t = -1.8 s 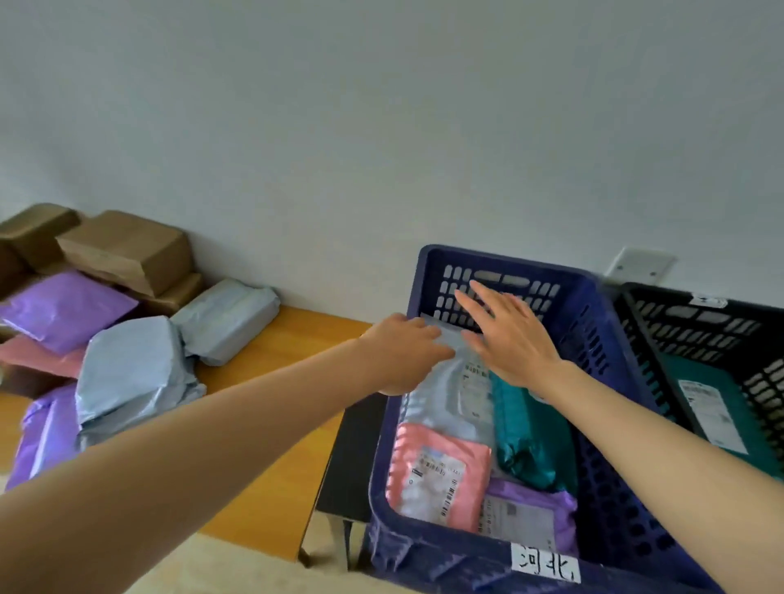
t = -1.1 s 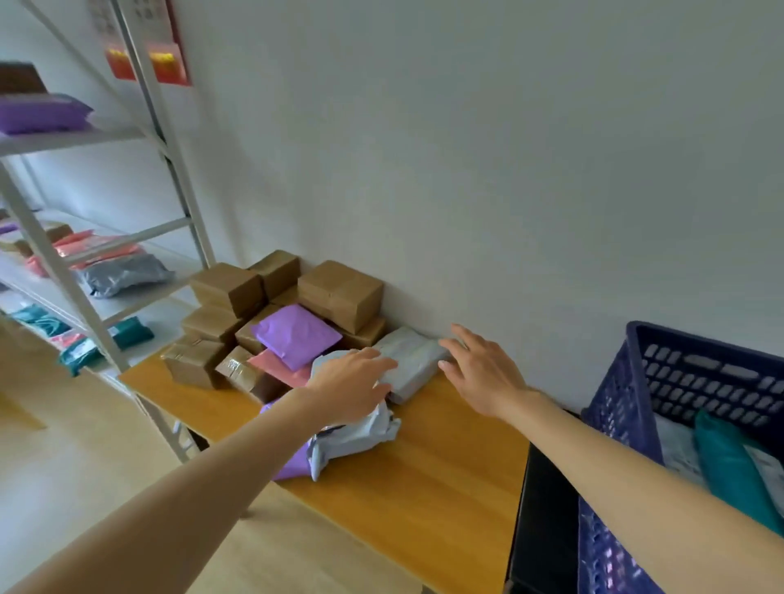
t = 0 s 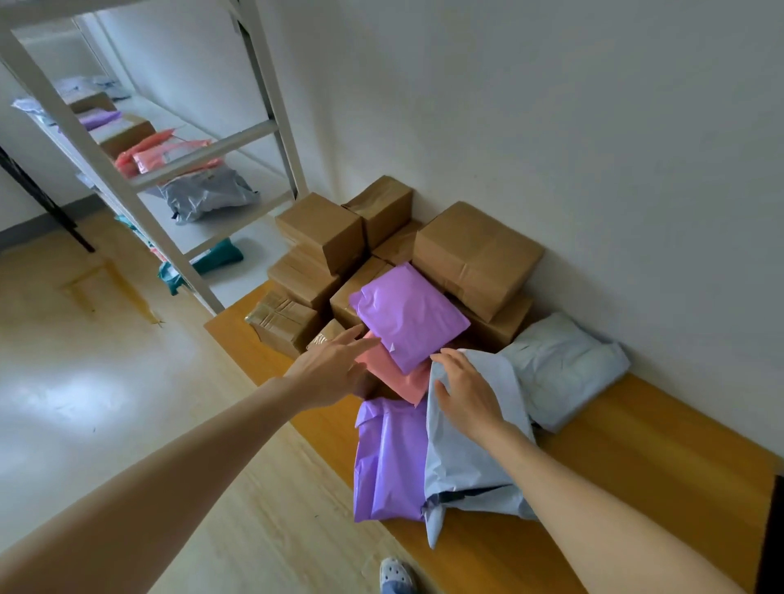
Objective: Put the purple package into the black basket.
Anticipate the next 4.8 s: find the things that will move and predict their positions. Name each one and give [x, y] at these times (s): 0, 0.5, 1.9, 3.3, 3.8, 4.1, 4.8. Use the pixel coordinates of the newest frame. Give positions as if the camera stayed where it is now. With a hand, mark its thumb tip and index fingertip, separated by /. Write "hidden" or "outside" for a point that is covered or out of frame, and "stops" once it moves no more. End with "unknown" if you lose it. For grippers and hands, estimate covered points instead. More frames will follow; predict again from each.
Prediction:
flat purple mailer bag: [408, 315] [408, 315] [416, 244] [386, 265] [416, 234] [417, 247] [545, 344]
left hand: [363, 360]/[383, 335] [370, 338]/[407, 322] [378, 230]/[375, 238] [369, 219]/[382, 204] [371, 231]/[374, 208] [372, 230]/[381, 204] [487, 311]/[509, 283]
right hand: [438, 375]/[435, 349] [428, 380]/[424, 357] [414, 262]/[444, 232] [395, 244]/[399, 238] [438, 236]/[438, 233] [435, 245]/[450, 235] [564, 383]/[607, 365]

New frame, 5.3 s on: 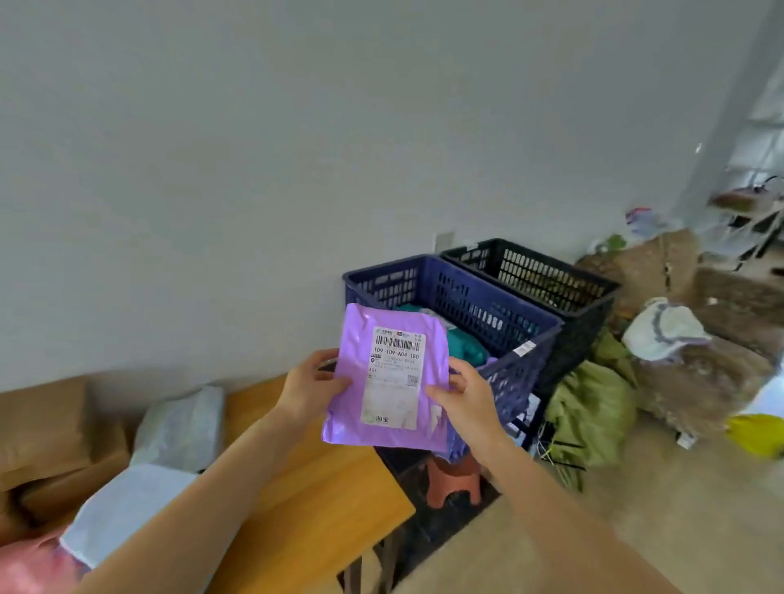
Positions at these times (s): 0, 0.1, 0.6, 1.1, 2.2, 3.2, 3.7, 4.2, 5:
flat purple mailer bag: [390, 378] [435, 381] [576, 368] [608, 304] [594, 252] [552, 282] [554, 299] [570, 322] [566, 326]
left hand: [346, 385]/[342, 359] [392, 381]/[387, 358] [532, 359]/[531, 340] [572, 301]/[570, 290] [568, 253]/[545, 241] [520, 287]/[522, 284] [525, 310]/[521, 313] [555, 338]/[542, 346] [559, 343]/[560, 337]
right hand: [430, 391]/[433, 363] [475, 394]/[481, 368] [607, 388]/[616, 368] [632, 315]/[638, 301] [599, 254]/[594, 243] [545, 282]/[536, 272] [552, 301]/[543, 295] [573, 324]/[560, 322] [578, 330]/[547, 332]

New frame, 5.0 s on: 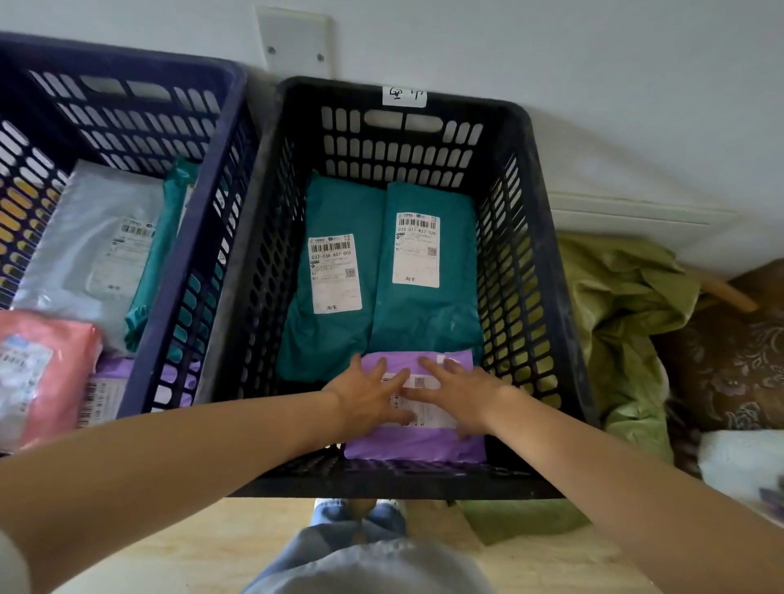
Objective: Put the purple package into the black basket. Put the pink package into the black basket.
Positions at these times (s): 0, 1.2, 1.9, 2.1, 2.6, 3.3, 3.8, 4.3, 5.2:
flat purple mailer bag: [415, 410] [416, 410] [433, 406] [433, 406] hidden hidden hidden hidden hidden
left hand: [373, 423]/[412, 410] [362, 411]/[392, 398] [271, 326]/[275, 271] [133, 315]/[127, 247] outside outside outside outside outside
right hand: [464, 425]/[400, 381] [435, 402]/[405, 363] [331, 284]/[327, 244] [233, 260]/[231, 214] outside outside outside outside outside

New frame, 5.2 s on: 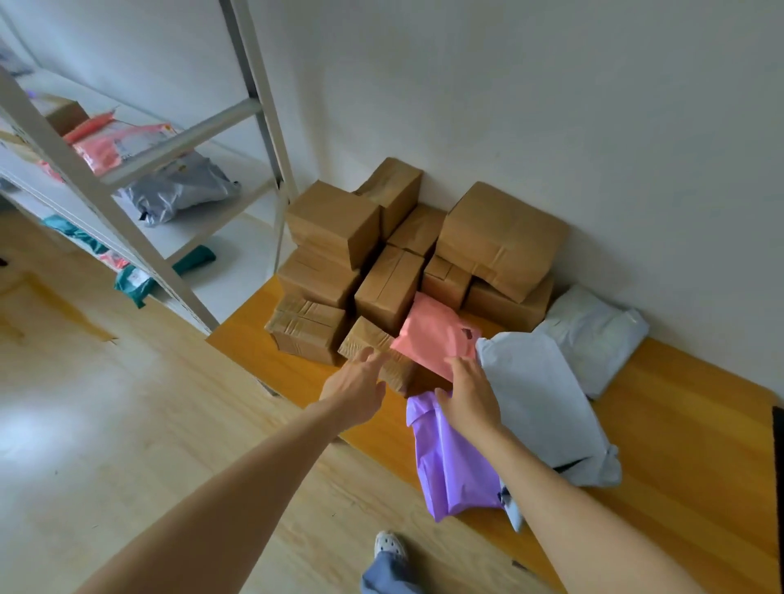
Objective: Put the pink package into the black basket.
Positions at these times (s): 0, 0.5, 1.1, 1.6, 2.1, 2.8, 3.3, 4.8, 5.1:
pink mailer bag: [435, 334] [437, 321] [459, 274] [478, 249] [441, 231] [412, 253] [441, 272] hidden hidden
left hand: [384, 373]/[391, 342] [384, 333]/[397, 314] [390, 281]/[400, 272] [412, 263]/[402, 272] [423, 249]/[420, 237] [378, 245]/[383, 230] [409, 251]/[407, 235] unknown
right hand: [440, 383]/[446, 355] [447, 343]/[445, 333] [493, 271]/[490, 268] [523, 265]/[518, 270] [463, 270]/[469, 261] [435, 261]/[454, 235] [468, 298]/[489, 272] unknown

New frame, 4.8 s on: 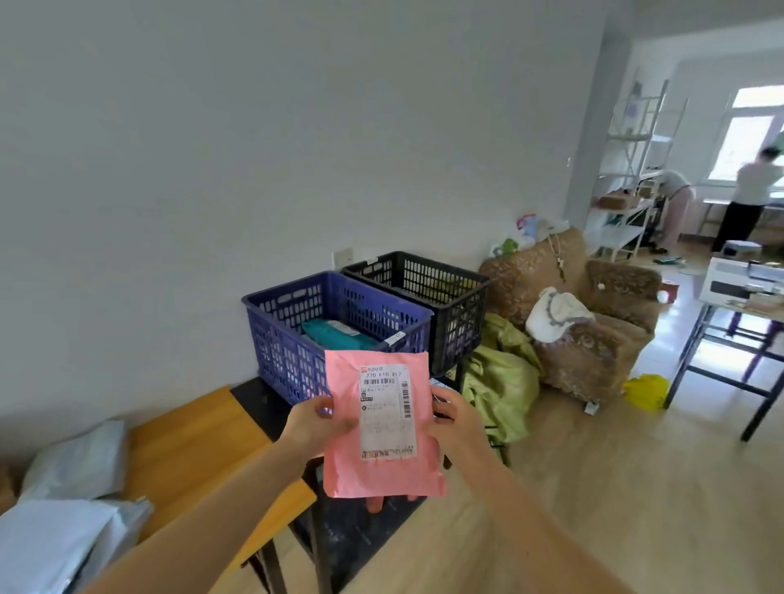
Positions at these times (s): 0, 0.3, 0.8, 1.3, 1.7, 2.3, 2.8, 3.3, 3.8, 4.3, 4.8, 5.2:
pink mailer bag: [382, 424] [433, 368] [470, 301] [506, 268] [503, 249] [457, 254] [441, 288] [441, 300] [439, 309] stops
left hand: [356, 418]/[340, 405] [403, 371]/[392, 360] [443, 311]/[435, 304] [474, 280]/[465, 276] [466, 262]/[456, 258] [428, 269]/[415, 268] [415, 307]/[397, 301] [423, 322]/[409, 314] [424, 329]/[417, 320] [441, 335]/[447, 328] [440, 341]/[442, 338] [435, 337]/[435, 333]
right hand: [428, 424]/[423, 391] [465, 382]/[462, 357] [491, 320]/[490, 303] [514, 283]/[510, 269] [497, 264]/[492, 253] [453, 267]/[449, 259] [441, 303]/[432, 301] [443, 317]/[437, 319] [437, 327]/[431, 328] [434, 322]/[416, 318] [436, 331]/[418, 329] [428, 326]/[413, 323]

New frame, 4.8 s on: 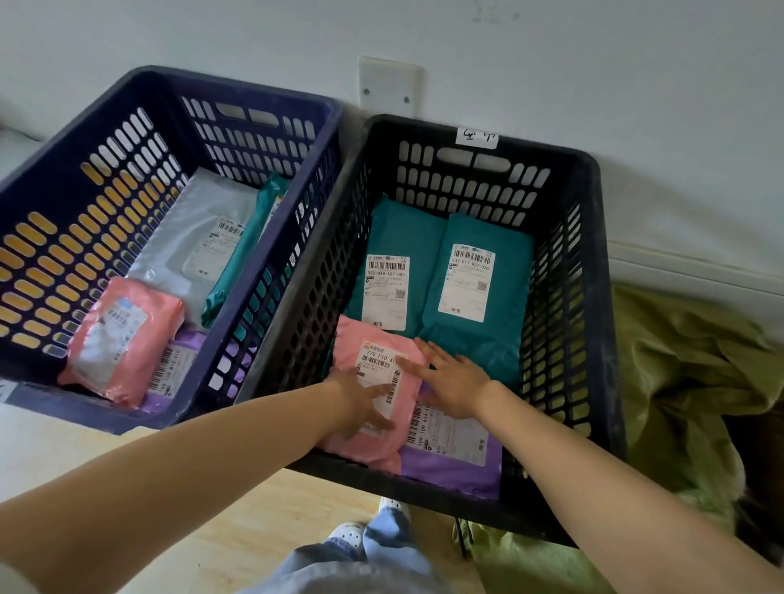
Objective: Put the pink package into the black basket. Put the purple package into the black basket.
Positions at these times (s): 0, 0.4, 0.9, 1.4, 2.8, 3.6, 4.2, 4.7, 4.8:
pink mailer bag: [374, 393] [374, 393] [358, 391] hidden hidden hidden hidden hidden hidden
left hand: [348, 427]/[393, 420] [355, 410]/[396, 397] [347, 253]/[358, 209] outside outside outside outside outside outside
right hand: [416, 394]/[398, 353] [409, 372]/[395, 338] [396, 250]/[404, 220] [75, 183]/[96, 150] outside outside outside outside outside

